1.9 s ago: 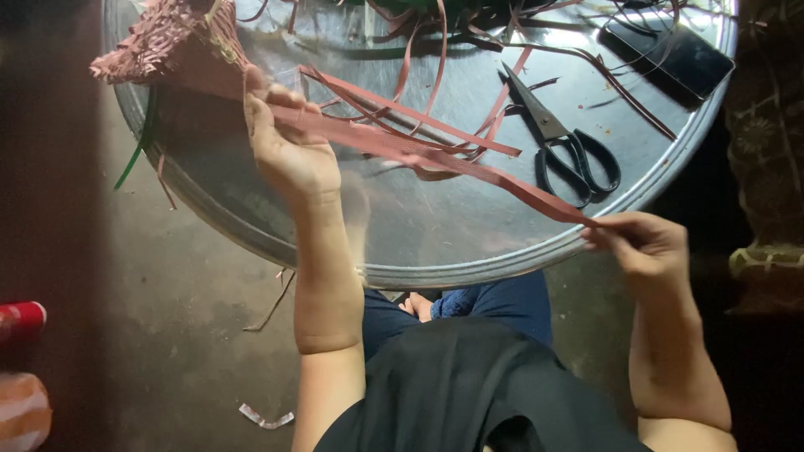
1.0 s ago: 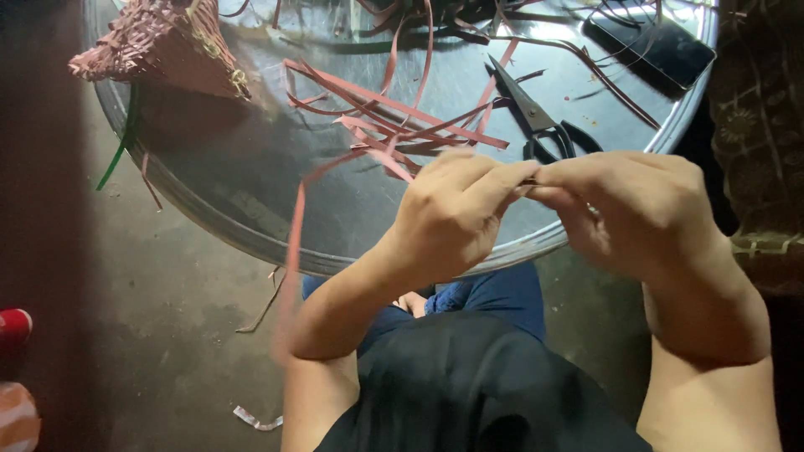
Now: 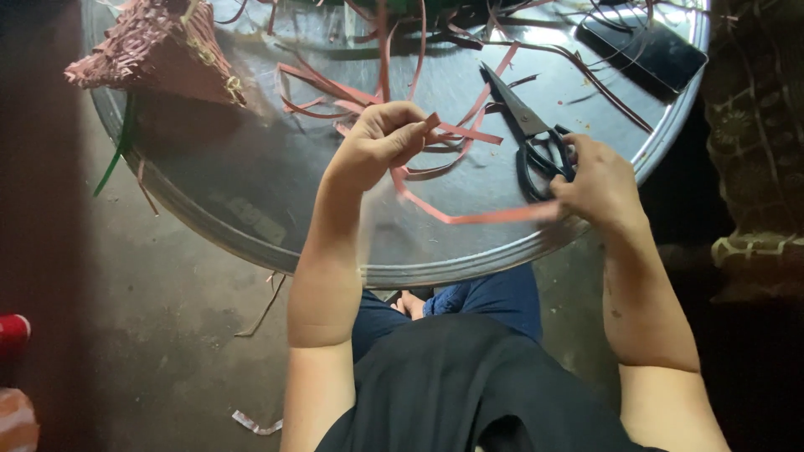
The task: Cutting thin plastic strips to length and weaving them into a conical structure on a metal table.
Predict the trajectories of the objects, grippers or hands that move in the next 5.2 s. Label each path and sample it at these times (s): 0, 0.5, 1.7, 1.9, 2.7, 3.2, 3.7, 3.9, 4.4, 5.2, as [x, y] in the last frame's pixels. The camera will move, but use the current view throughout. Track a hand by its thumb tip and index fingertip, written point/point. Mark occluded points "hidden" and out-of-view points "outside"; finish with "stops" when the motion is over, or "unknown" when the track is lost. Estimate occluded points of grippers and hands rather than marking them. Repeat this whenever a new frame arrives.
black-handled scissors: [533, 131] [594, 198] [492, 236] [496, 233] [493, 235] [487, 232] [557, 178] [550, 147] [555, 127] [546, 128]
long kinked pink plastic strip: [421, 203] [434, 189] [437, 199] [443, 211] [444, 213] [442, 212] [427, 201] [364, 180] [369, 126] [352, 133]
left hand: [425, 127]/[434, 137] [419, 119]/[429, 128] [447, 153]/[455, 153] [464, 167]/[471, 168] [465, 172]/[473, 172] [460, 173]/[464, 176] [370, 99]/[384, 105] [270, 83]/[277, 87] [298, 82]/[310, 87] [261, 87]/[234, 86]
right hand: [556, 179]/[564, 140] [575, 236]/[586, 187] [488, 247]/[465, 263] [483, 251]/[472, 258] [548, 305]/[488, 235] [513, 277]/[474, 255] [524, 243]/[536, 204] [541, 183]/[566, 163] [557, 164]/[576, 148] [542, 160]/[557, 144]

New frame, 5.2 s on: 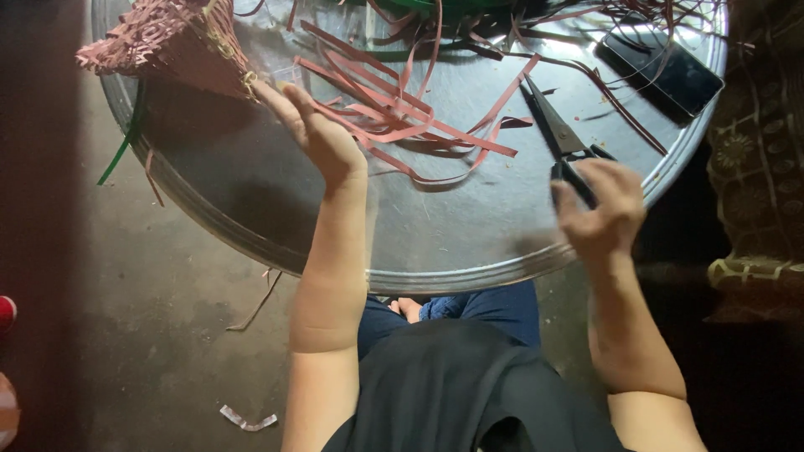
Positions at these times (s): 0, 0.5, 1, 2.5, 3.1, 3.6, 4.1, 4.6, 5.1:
long kinked pink plastic strip: [371, 141] [338, 178] stops
pair of pink plastic strips: hidden hidden hidden outside [375, 126] [515, 103] [424, 96] [436, 106] [409, 108]
left hand: [284, 90]/[253, 84] [274, 102]/[245, 96] [298, 16]/[310, 19] [198, 17]/[220, 23] [354, 133]/[245, 1] [490, 169]/[510, 172] [419, 107]/[451, 129] [434, 116]/[467, 123] [386, 93]/[408, 77]
right hand: [560, 180]/[577, 165] [467, 232]/[477, 210] [470, 227]/[477, 210] [475, 226]/[510, 191] [470, 137]/[452, 124] [563, 41]/[513, 21] [447, 87]/[446, 81] [452, 84]/[454, 71] [416, 124]/[417, 120]

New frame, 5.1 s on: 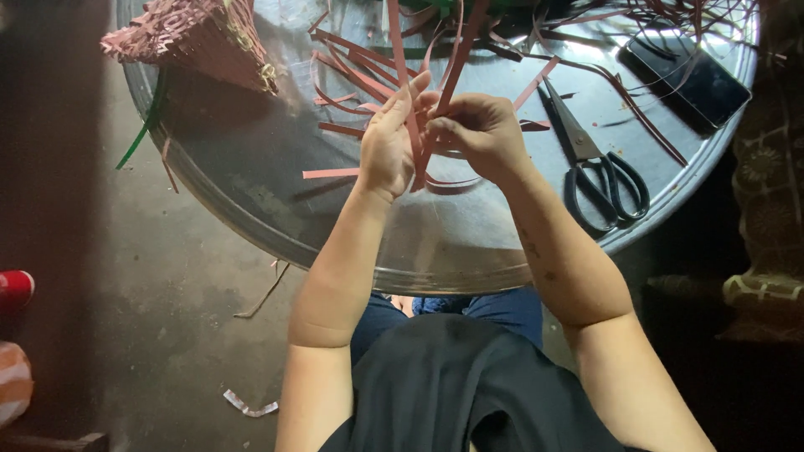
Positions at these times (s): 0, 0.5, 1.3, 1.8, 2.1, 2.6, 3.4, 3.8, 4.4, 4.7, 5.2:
pair of pink plastic strips: [425, 107] [428, 99] [466, 91] [467, 97] [469, 94] [483, 96] [431, 100] [401, 109] [368, 160] [379, 172] [373, 168]
left hand: [403, 91]/[426, 75] [423, 96]/[450, 84] [453, 121]/[469, 131] [454, 124]/[474, 131] [453, 128]/[474, 134] [460, 141]/[475, 151] [431, 109]/[454, 99] [398, 92]/[424, 87] [305, 74]/[338, 55] [338, 84]/[322, 51] [310, 79]/[352, 57]
right hand: [431, 123]/[433, 119] [421, 140]/[430, 131] [465, 95]/[473, 94] [472, 88]/[479, 89] [468, 93]/[478, 93] [486, 102]/[467, 96] [432, 144]/[438, 149] [413, 170]/[417, 175] [411, 240]/[419, 247] [419, 250]/[417, 257] [422, 260]/[422, 268]

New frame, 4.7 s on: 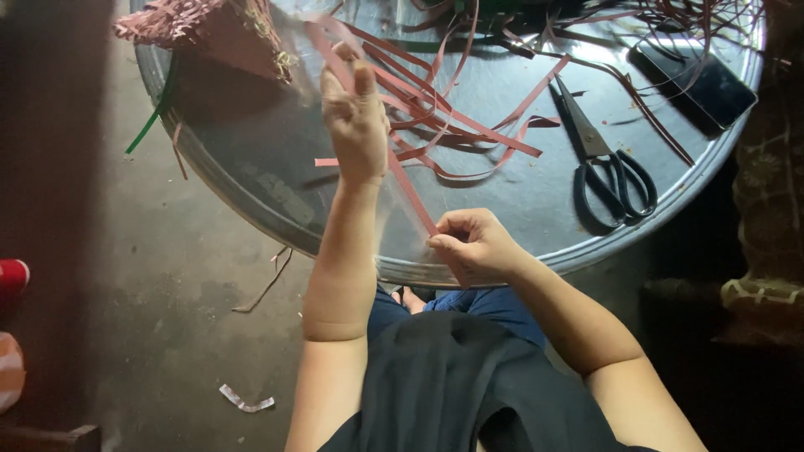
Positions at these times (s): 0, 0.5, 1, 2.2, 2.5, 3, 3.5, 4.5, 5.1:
black-handled scissors: [597, 152] [597, 152] [597, 152] [597, 152] [597, 152] [593, 151] [591, 151] [516, 249] [520, 244]
pair of pink plastic strips: [392, 161] [387, 157] [378, 162] [377, 166] [382, 166] [420, 208] [424, 211] [423, 227] [423, 242]
left hand: [356, 71]/[338, 40] [327, 66]/[368, 46] [313, 70]/[337, 50] [302, 73]/[328, 62] [314, 75]/[332, 75] [416, 88]/[433, 110] [419, 94]/[437, 120] [456, 142]/[455, 176] [493, 180]/[484, 210]
right hand: [428, 240]/[426, 248] [432, 250]/[431, 259] [428, 251]/[428, 261] [430, 270]/[432, 273] [451, 263]/[449, 259] [579, 192]/[591, 171] [600, 196]/[617, 165] [576, 303]/[490, 275] [511, 259]/[494, 270]

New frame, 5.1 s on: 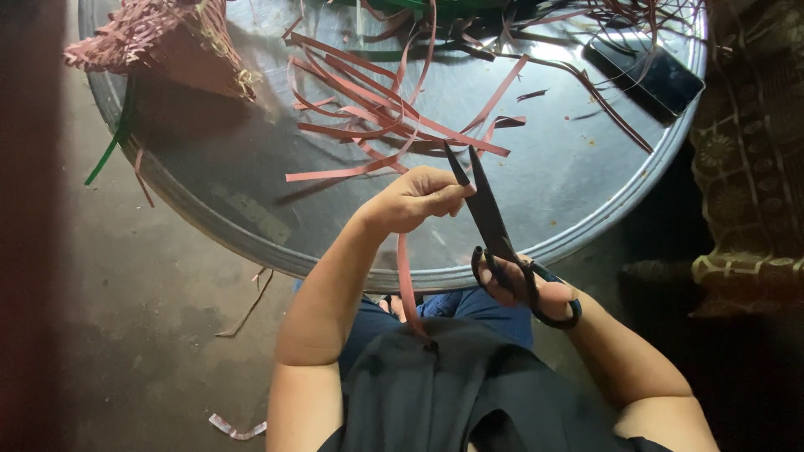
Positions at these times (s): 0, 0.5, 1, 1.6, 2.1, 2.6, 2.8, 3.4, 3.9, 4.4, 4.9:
black-handled scissors: [499, 244] [498, 245] [550, 176] [560, 153] [550, 153] [546, 159] [548, 159] [556, 153] stops
pair of pink plastic strips: [403, 251] [402, 253] [374, 176] [365, 126] [377, 105] stops
pink woven cone: [168, 44] [168, 44] [168, 44] [168, 44] [168, 44] [168, 44] [168, 44] [168, 44] [159, 31] [151, 22] [145, 29]
left hand: [464, 186]/[458, 216] [461, 187]/[453, 218] [256, 103]/[280, 107] [207, 124]/[220, 119] [269, 92]/[274, 82] [241, 102]/[242, 82] [278, 99]/[296, 98] [303, 9]/[307, 13] outside outside outside
right hand: [492, 259]/[476, 271] [519, 277]/[490, 290] [530, 218]/[562, 190] [557, 190]/[582, 169] [550, 186]/[574, 161] [551, 189]/[572, 166] [552, 188]/[576, 166] [535, 207]/[547, 196] [541, 211]/[547, 201] [538, 217]/[543, 209] [534, 217]/[539, 208]

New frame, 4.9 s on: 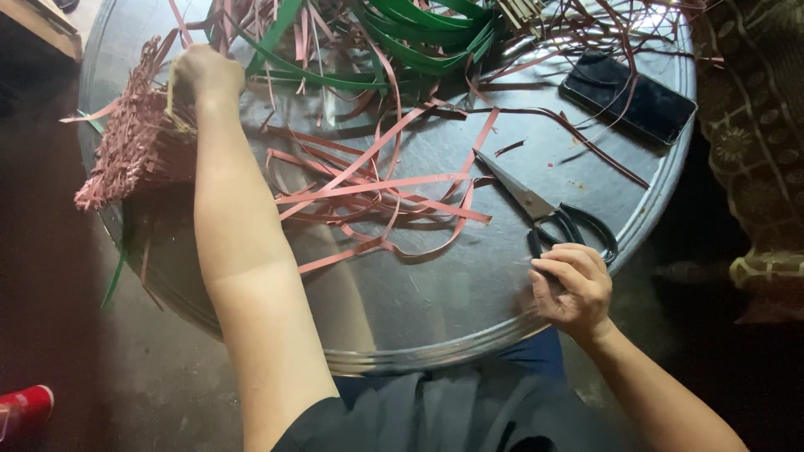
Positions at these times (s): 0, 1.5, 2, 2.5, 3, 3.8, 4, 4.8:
bunch of pink plastic strips: [186, 35] [403, 230] [466, 176] [351, 207] [413, 235] [396, 217] [390, 244] [371, 219]
pink woven cone: [141, 141] [146, 200] stops
left hand: [227, 65]/[216, 69] [468, 296]/[455, 294] [390, 221]/[393, 218] [225, 231]/[248, 155] [310, 170]/[327, 176] [301, 175]/[292, 138] [283, 181]/[277, 147] [257, 203]/[307, 144]
right hand: [533, 274]/[537, 264] [377, 225]/[365, 193] [463, 169]/[447, 161] [416, 202]/[403, 196] [570, 250]/[562, 273] [532, 187]/[497, 202] [492, 252]/[469, 265] [430, 246]/[418, 250]

